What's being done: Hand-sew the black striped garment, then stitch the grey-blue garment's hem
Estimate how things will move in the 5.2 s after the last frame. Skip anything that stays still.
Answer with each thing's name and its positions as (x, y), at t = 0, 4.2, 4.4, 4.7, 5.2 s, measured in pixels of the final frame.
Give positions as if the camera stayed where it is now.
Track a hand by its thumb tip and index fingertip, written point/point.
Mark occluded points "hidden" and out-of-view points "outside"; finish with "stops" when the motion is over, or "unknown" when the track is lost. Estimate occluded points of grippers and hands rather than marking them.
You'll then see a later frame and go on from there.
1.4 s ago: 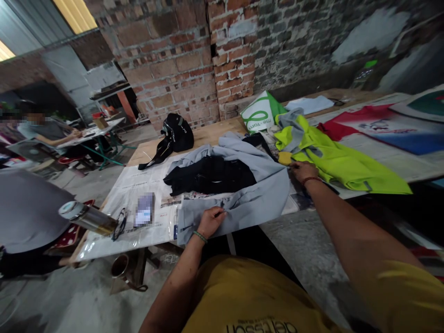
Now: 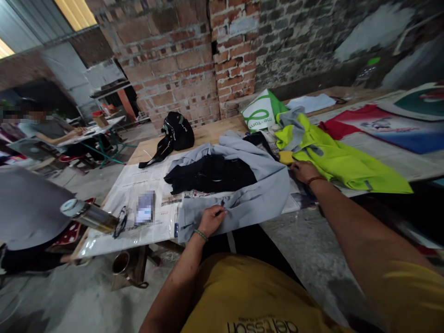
sewing needle with thread: hidden hidden (261, 229) (238, 243) (244, 246)
left hand: (226, 212)/(227, 213) (224, 215)/(225, 209) (226, 221)/(226, 212) (243, 253)/(242, 237) (243, 251)/(246, 249)

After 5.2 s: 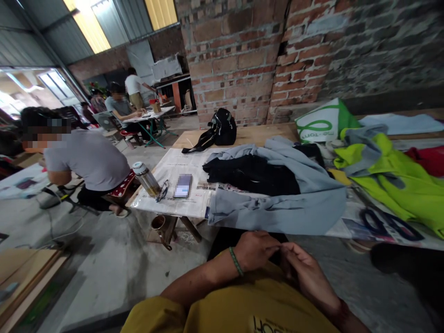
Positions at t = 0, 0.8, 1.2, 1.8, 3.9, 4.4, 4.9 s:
sewing needle with thread: (281, 245) (290, 243) (288, 242) (285, 241) (396, 238) (355, 242) (273, 245)
left hand: (279, 250)/(281, 250) (276, 258)/(277, 257) (280, 256)/(284, 253) (290, 256)/(294, 247) (234, 206)/(237, 208) (250, 218)/(252, 222) (266, 243)/(269, 249)
right hand: (283, 246)/(279, 254) (297, 253)/(290, 240) (282, 261)/(271, 253) (290, 242)/(285, 241) unknown

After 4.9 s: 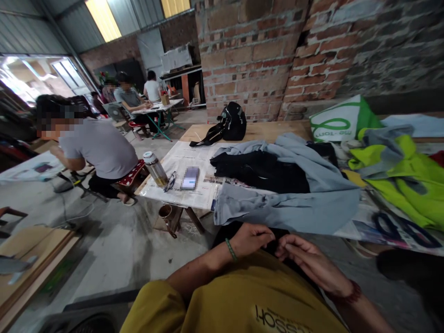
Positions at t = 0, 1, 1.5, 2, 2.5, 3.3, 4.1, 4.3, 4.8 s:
sewing needle with thread: (280, 240) (282, 235) (277, 243) (283, 241) (302, 222) (296, 226) (311, 219) (314, 221) (332, 219)
left hand: (273, 237)/(276, 243) (277, 250)/(279, 257) (273, 244)/(277, 250) (272, 243)/(276, 250) (268, 226)/(270, 230) (271, 227)/(281, 245) (275, 233)/(271, 236) (269, 232)/(266, 235) (247, 225)/(245, 228)
right hand: (286, 243)/(282, 246) (282, 245)/(271, 239) (279, 246)/(275, 248) (286, 241)/(284, 246) (300, 232)/(298, 236) (294, 243)/(291, 245) (327, 228)/(316, 220) (334, 227)/(321, 219) (341, 226)/(338, 217)

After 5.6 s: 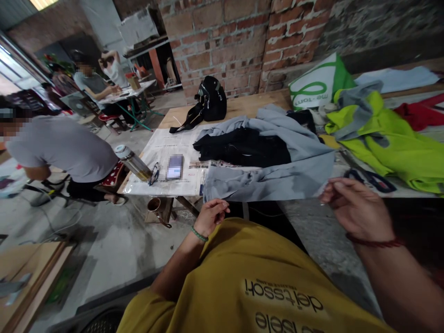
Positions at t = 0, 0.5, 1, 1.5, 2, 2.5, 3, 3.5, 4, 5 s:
sewing needle with thread: (326, 184) (266, 193) (252, 208) (250, 212) (251, 209) (251, 205) (259, 201) (267, 193) (257, 199) (344, 184)
left hand: (228, 203)/(227, 206) (242, 201)/(240, 204) (250, 202)/(248, 205) (248, 202)/(247, 205) (241, 200)/(240, 202) (253, 210)/(250, 211) (244, 205)/(242, 205) (245, 205)/(243, 206) (245, 211)/(249, 211) (221, 208)/(224, 209)
right hand: (332, 185)/(332, 182) (270, 202)/(265, 194) (257, 218)/(251, 210) (252, 217)/(250, 215) (255, 216)/(254, 219) (253, 216)/(253, 219) (258, 211)/(259, 213) (267, 205)/(264, 190) (264, 204)/(257, 196) unknown

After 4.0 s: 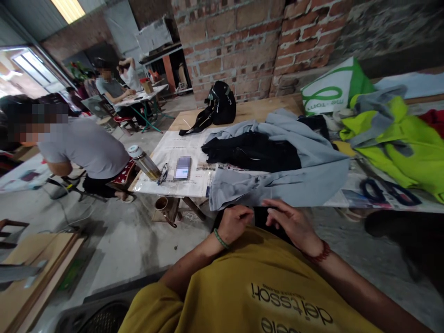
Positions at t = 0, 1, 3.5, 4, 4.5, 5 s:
sewing needle with thread: (264, 203) (358, 193) (392, 192) (406, 195) (389, 199) hidden
left hand: (251, 215)/(256, 216) (227, 211)/(230, 211) (229, 219)/(232, 223) (233, 217)/(232, 217) (236, 208)/(235, 200) (205, 180)/(215, 176)

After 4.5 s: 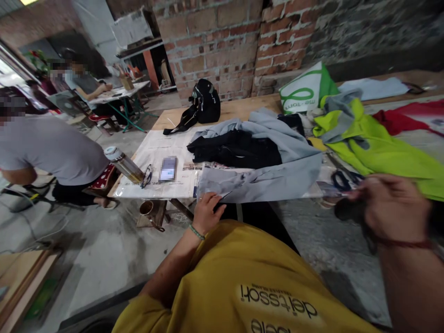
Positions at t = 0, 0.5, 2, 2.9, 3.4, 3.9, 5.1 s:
grey-blue garment: (291, 165) (290, 164) (286, 167) (284, 168) (284, 168) (294, 147) (286, 154)
sewing needle with thread: (354, 188) hidden hidden (247, 202) (254, 174) hidden (254, 163)
left hand: (224, 206)/(223, 199) (192, 180)/(201, 175) (230, 197)/(232, 196) (235, 200)/(234, 197) (235, 176)/(237, 178) (249, 166)/(249, 167) (251, 170)/(253, 171)
right hand: (369, 180)/(374, 179) (300, 165)/(300, 165) (300, 174)/(299, 173) (250, 205)/(246, 205) (254, 175)/(252, 178) (284, 153)/(283, 155) (255, 162)/(253, 164)

